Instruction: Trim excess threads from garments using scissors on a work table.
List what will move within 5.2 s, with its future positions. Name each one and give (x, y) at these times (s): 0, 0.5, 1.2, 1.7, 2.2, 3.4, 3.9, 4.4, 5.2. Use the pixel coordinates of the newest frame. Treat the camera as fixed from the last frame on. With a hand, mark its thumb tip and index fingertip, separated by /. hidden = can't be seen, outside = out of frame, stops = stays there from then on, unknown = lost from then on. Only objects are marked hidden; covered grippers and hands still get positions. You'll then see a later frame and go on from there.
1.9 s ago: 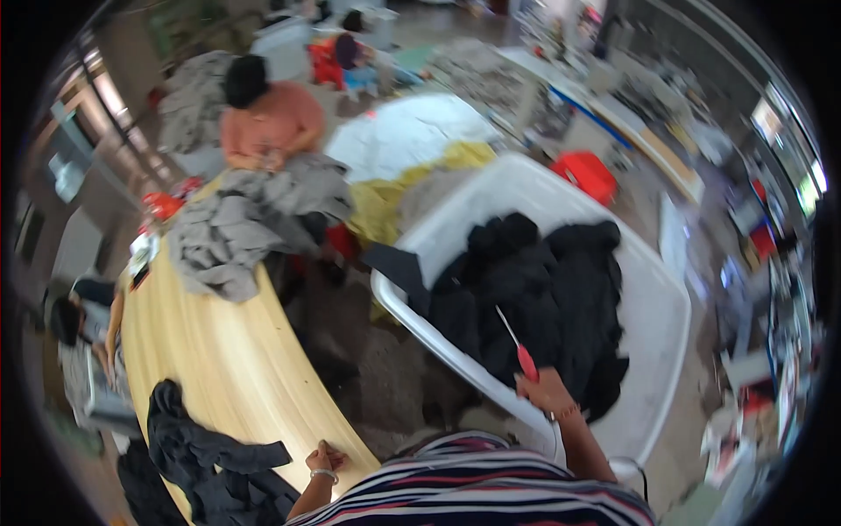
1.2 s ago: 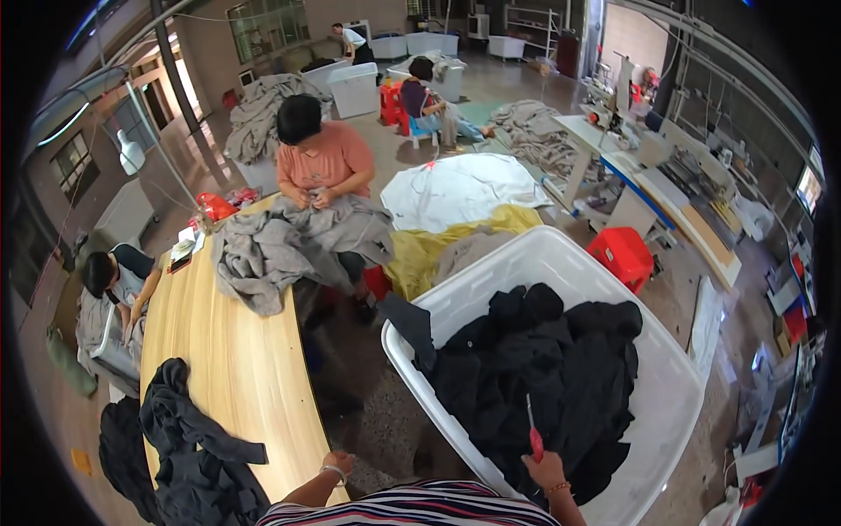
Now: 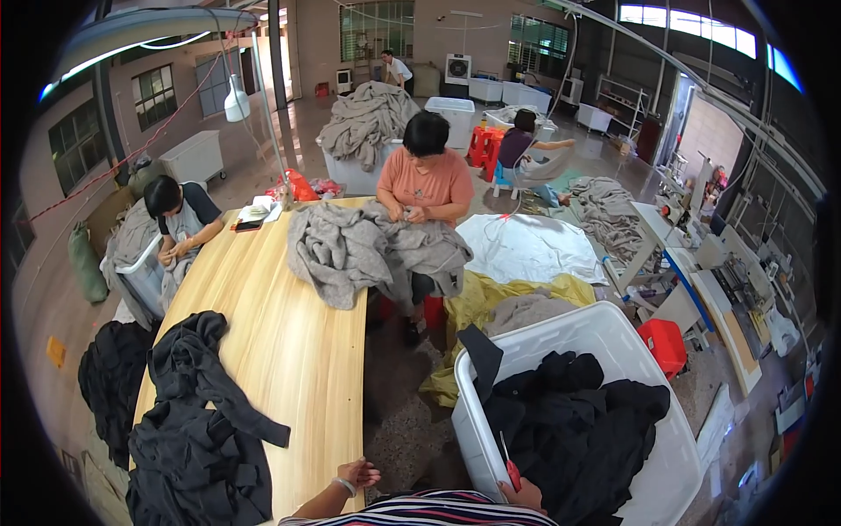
left hand: (362, 457)/(370, 465) (370, 457)/(378, 465) (373, 458)/(381, 467) (374, 458)/(382, 468) (374, 458)/(383, 468) (377, 456)/(386, 466) (382, 465)/(365, 440) (378, 466)/(369, 441) unknown
right hand: (499, 485)/(518, 488) (505, 483)/(522, 487) (510, 483)/(524, 489) stops

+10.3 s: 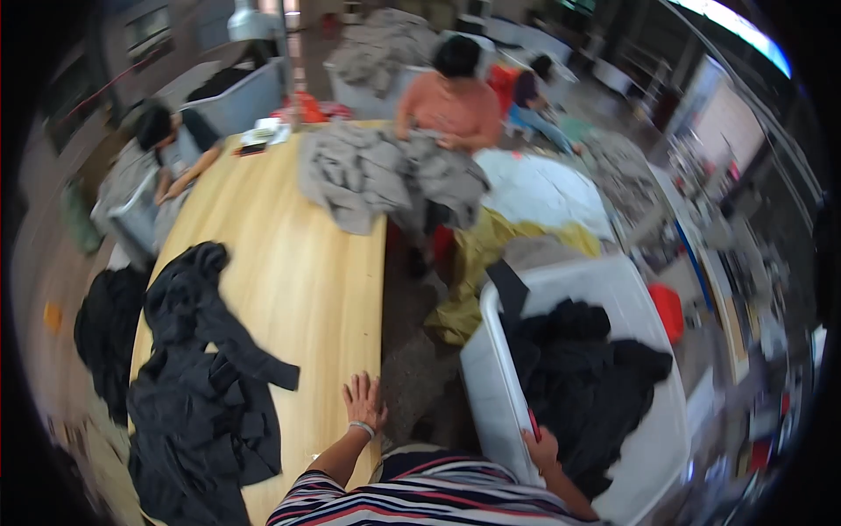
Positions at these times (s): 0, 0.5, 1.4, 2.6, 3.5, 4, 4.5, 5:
red-handled tool with thin metal shaft: (532, 417) (519, 407) (576, 454) (574, 445) (552, 453) (565, 460) (570, 465) (574, 469)
black buttoned garment: hidden (557, 371) (571, 372) (550, 378) (541, 379) (549, 384) stops
left hand: (383, 407)/(374, 379) (367, 393)/(358, 366) (575, 363)/(583, 354) (553, 403)/(550, 401) (525, 414)/(519, 406) (539, 414)/(534, 417) (539, 413)/(537, 417) (543, 402)/(530, 396)
right hand: (523, 431)/(532, 436) (510, 426)/(520, 430) (570, 466)/(571, 478) (573, 460)/(579, 457) (555, 471)/(561, 467) (563, 476)/(567, 474) (569, 480)/(573, 477) (571, 480)/(572, 485)

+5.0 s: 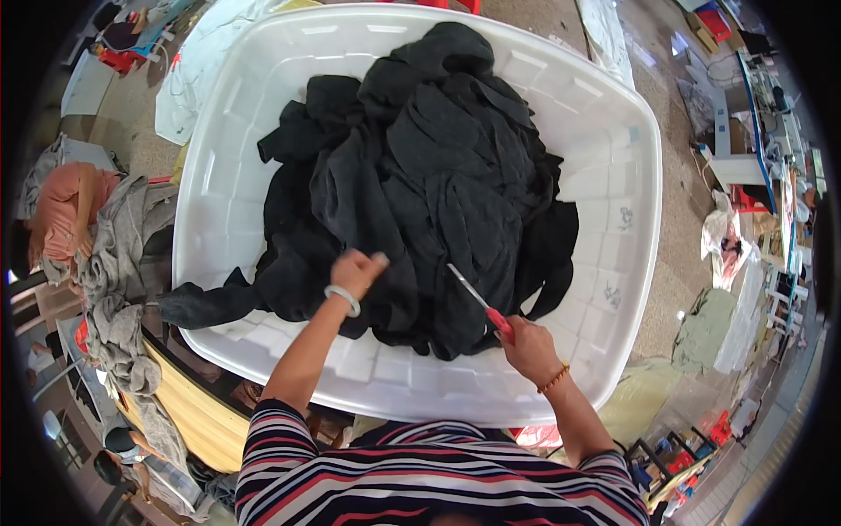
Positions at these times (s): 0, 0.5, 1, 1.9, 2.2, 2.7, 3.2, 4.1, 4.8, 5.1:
red-handled tool with thin metal shaft: (490, 312) (510, 264) (429, 326) (172, 396) (233, 339) (497, 249) (523, 317) (508, 311) (515, 325) (526, 321)
black buttoned garment: (368, 230) (369, 240) (345, 331) outside (263, 525) hidden hidden hidden hidden hidden
black buttoned garment: (463, 184) (463, 184) (463, 184) (463, 184) (463, 184) (463, 184) (433, 222) (438, 232) (455, 237) (463, 232)
left hand: (378, 265)/(361, 271) (433, 282)/(414, 283) (453, 417)/(451, 406) outside outside (195, 401)/(189, 384) (439, 269)/(421, 257) (438, 283)/(434, 279) (457, 325)/(456, 319) (449, 278)/(435, 268)
right hand: (497, 334)/(507, 332) (499, 299)/(509, 310) (442, 367)/(448, 347) (213, 425)/(210, 393) (267, 376)/(267, 342) (482, 297)/(494, 279) (528, 350)/(538, 346) (519, 339)/(530, 333) (527, 352)/(539, 346) (538, 342)/(548, 339)

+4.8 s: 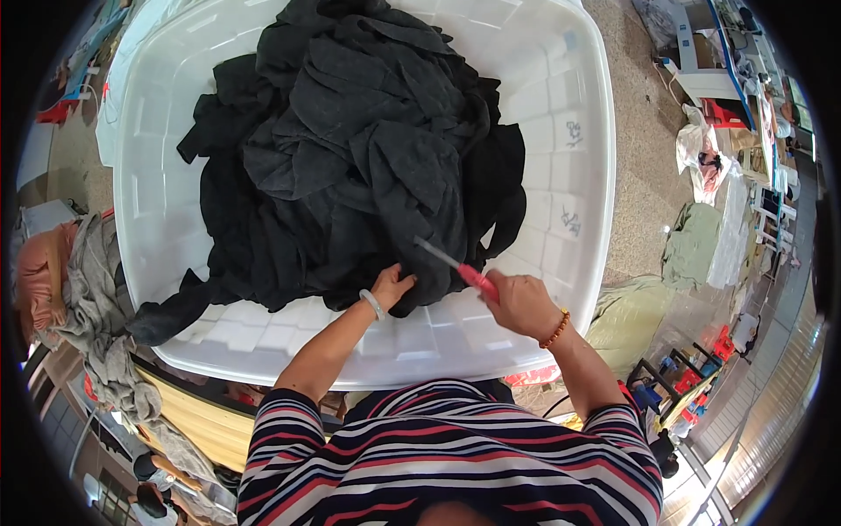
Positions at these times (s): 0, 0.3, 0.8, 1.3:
red-handled tool with thin metal shaft: (465, 271) (478, 265) (510, 250) (461, 260)
black buttoned garment: (394, 184) (405, 176) (425, 177) (436, 234)
left hand: (415, 276)/(415, 268) (398, 228)/(383, 220) (444, 252)/(437, 249) (469, 391)/(473, 376)
right hand: (483, 298)/(495, 291) (494, 287)/(506, 282) (512, 279)/(527, 280) (460, 303)/(480, 280)

